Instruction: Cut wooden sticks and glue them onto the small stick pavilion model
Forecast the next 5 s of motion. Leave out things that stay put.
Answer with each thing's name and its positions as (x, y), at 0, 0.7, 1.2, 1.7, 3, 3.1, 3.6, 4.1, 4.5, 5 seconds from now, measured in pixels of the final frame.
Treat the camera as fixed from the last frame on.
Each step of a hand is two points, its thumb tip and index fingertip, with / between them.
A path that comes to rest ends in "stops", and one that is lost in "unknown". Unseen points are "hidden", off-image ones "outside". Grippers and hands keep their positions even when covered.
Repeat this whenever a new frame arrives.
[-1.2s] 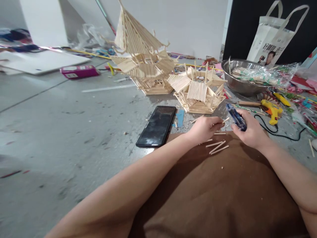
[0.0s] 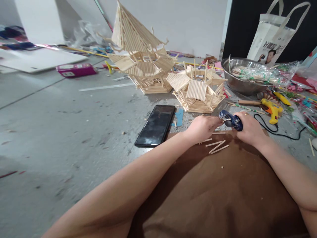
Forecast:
short wooden stick: (225, 120) (225, 120) (225, 120) (225, 120) (225, 120) (225, 119) (213, 107) (210, 100) (208, 96) (208, 96)
left hand: (219, 124)/(219, 127) (218, 125)/(219, 130) (219, 125)/(220, 130) (220, 124)/(223, 127) (221, 124)/(227, 123) (221, 124)/(226, 123) (215, 113)/(215, 114) (212, 102)/(211, 109) (211, 99)/(210, 105) (209, 100)/(209, 104)
right hand: (235, 128)/(232, 119) (234, 128)/(232, 120) (234, 128)/(232, 120) (234, 128)/(232, 119) (235, 125)/(238, 122) (236, 123)/(240, 118) (233, 123)/(242, 114) (232, 125)/(239, 113) stops

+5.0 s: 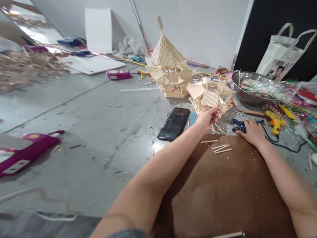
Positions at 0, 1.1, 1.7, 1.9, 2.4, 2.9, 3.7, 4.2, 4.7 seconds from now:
yellow hot glue gun: (275, 121) (275, 121) (275, 121) (275, 121) (275, 121) (275, 121) (275, 121) (275, 118) (287, 104)
short wooden stick: (218, 104) (217, 103) (218, 103) (218, 102) (217, 102) (217, 102) (218, 103) (220, 109) (225, 109)
left hand: (218, 108)/(217, 111) (220, 107)/(217, 111) (219, 107)/(217, 113) (219, 107)/(217, 113) (220, 107)/(216, 112) (219, 106)/(218, 111) (219, 108)/(216, 113) (221, 112)/(219, 116) (223, 116)/(224, 118)
right hand: (237, 131)/(243, 121) (212, 221)/(199, 196) (223, 103)/(219, 101) (222, 107)/(218, 103) (221, 108)/(216, 101) (221, 108)/(217, 101) (238, 107)/(235, 101) (271, 125)/(279, 130) (278, 115)/(277, 112)

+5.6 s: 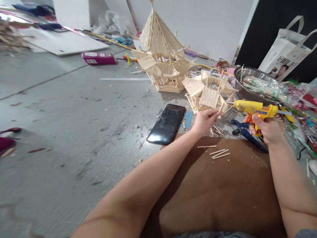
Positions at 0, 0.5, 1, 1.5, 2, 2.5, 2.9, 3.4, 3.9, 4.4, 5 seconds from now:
yellow hot glue gun: (256, 110) (256, 111) (255, 111) (254, 111) (244, 106) (241, 105) (240, 104) (241, 105) (267, 107) (253, 106) (243, 104)
short wooden stick: (222, 108) (222, 108) (222, 109) (223, 109) (214, 102) (214, 103) (215, 103) (215, 102) (219, 106) (218, 103) (219, 101)
left hand: (220, 113)/(222, 115) (221, 114)/(222, 116) (221, 114)/(222, 115) (221, 114)/(222, 115) (213, 108)/(214, 112) (213, 108)/(213, 114) (214, 108)/(213, 113) (214, 108)/(214, 113) (222, 110)/(217, 116) (221, 109)/(214, 115) (219, 108)/(214, 116)
right hand: (253, 116)/(250, 118) (252, 115)/(250, 120) (250, 116)/(250, 119) (249, 116)/(249, 121) (239, 114)/(242, 117) (233, 111)/(237, 115) (233, 111)/(235, 111) (233, 113)/(239, 116) (261, 110)/(259, 113) (248, 110)/(248, 114) (237, 110)/(239, 116)

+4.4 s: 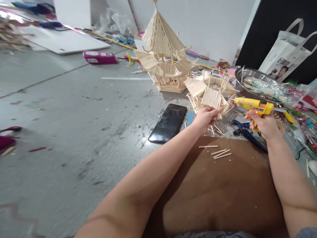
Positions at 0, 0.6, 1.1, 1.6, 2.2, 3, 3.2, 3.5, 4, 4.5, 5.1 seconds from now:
yellow hot glue gun: (254, 106) (244, 104) (243, 103) (242, 103) (243, 103) (242, 104) (242, 104) (245, 102) (243, 103) stops
right hand: (249, 111)/(249, 115) (238, 110)/(240, 117) (237, 109)/(238, 113) (236, 109)/(237, 113) (238, 109)/(238, 113) (235, 109)/(238, 115) (235, 109)/(238, 116) (238, 109)/(238, 113) (238, 109)/(238, 113) stops

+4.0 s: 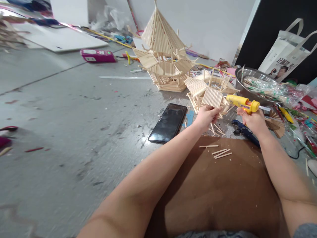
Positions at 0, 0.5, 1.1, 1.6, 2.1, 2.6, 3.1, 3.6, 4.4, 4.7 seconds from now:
yellow hot glue gun: (244, 103) (243, 103) (242, 103) (243, 103) (244, 103) (244, 103) (248, 104) (256, 110) (291, 111) (299, 110)
left hand: (222, 108)/(216, 114) (221, 108)/(216, 115) (221, 108)/(216, 114) (222, 108)/(216, 114) (222, 109)/(216, 114) (222, 108)/(216, 113) (224, 111)/(220, 112) (222, 117)/(219, 118) (222, 146)/(219, 146) (213, 128)/(223, 114)
right hand: (238, 108)/(238, 113) (237, 109)/(238, 112) (236, 109)/(239, 114) (237, 108)/(239, 114) (238, 108)/(238, 113) (237, 109)/(238, 112) (242, 110)/(243, 116) (249, 116)/(248, 120) (273, 111)/(268, 115) (279, 110)/(274, 115)

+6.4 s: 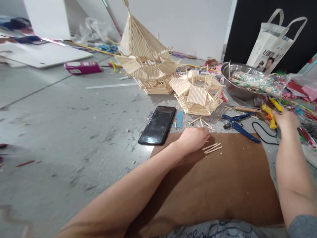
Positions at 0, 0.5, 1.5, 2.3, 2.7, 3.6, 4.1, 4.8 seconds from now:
short wooden stick: hidden hidden (214, 117) (209, 103) (208, 100) stops
left hand: (208, 136)/(204, 139) (211, 139)/(207, 142) (213, 120)/(210, 127) (209, 106)/(205, 112) (210, 104)/(205, 111) stops
right hand: (270, 112)/(278, 116) (229, 110)/(227, 109) (215, 115)/(214, 111) (217, 103)/(217, 103) (218, 104)/(209, 98) (217, 106)/(206, 98) (233, 108)/(226, 100) (268, 119)/(277, 124)

